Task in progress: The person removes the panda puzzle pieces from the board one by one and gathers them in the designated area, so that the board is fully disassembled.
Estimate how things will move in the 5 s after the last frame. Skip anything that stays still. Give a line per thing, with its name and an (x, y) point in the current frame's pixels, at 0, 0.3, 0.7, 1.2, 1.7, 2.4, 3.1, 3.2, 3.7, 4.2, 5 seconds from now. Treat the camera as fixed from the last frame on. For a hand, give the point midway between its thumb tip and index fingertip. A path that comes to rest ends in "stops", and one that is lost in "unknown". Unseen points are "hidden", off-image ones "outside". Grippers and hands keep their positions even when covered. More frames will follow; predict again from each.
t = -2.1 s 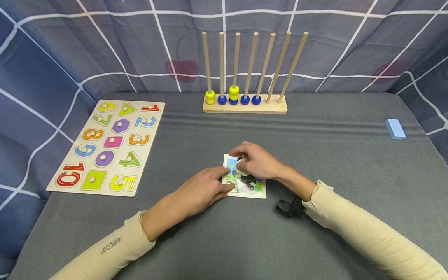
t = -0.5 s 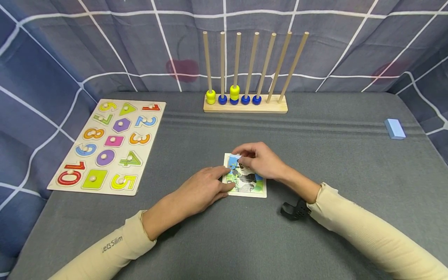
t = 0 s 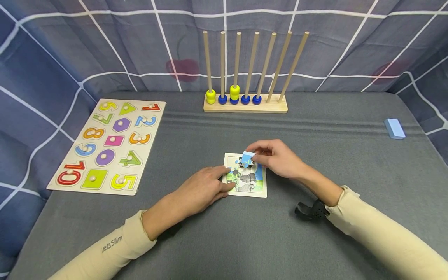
sky-blue corner puzzle piece: (248, 159) (266, 161) (285, 163) (289, 164) stops
right hand: (248, 156) (266, 159) (286, 161) (290, 163) (290, 168) (288, 166) (249, 166) (243, 166) (237, 166) (237, 166) (241, 162)

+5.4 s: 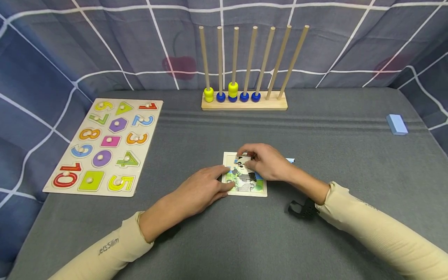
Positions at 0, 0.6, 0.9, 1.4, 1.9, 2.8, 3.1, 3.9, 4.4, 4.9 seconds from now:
panda face puzzle piece: (243, 160) (247, 157) (257, 156) (284, 160) (305, 163) stops
right hand: (240, 160) (243, 156) (256, 154) (286, 160) (309, 163) (308, 163) (307, 163) (306, 166) (302, 163) (274, 161)

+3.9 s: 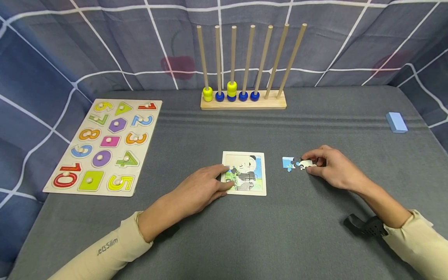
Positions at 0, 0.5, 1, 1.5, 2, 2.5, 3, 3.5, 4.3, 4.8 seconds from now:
right hand: (305, 165) (301, 161) (273, 160) (253, 166) (251, 167) stops

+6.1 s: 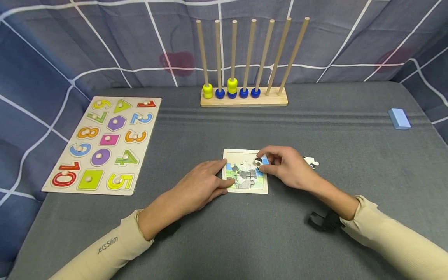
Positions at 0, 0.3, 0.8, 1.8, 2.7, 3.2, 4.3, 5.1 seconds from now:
blue corner puzzle piece with panda ear: (262, 161) (275, 160) (310, 161) (329, 163) stops
right hand: (258, 164) (271, 163) (307, 163) (327, 165) (318, 161) (279, 162) (234, 171) (234, 171)

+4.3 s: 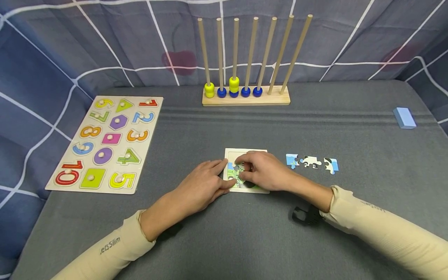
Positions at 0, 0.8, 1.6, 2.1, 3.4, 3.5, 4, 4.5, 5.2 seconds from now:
blue-green puzzle piece with panda paw: (234, 170) (234, 171) (237, 168) (256, 167) (294, 178) stops
right hand: (235, 171) (236, 170) (239, 166) (261, 166) (297, 179) (297, 180) (296, 183) (297, 183) (293, 180)

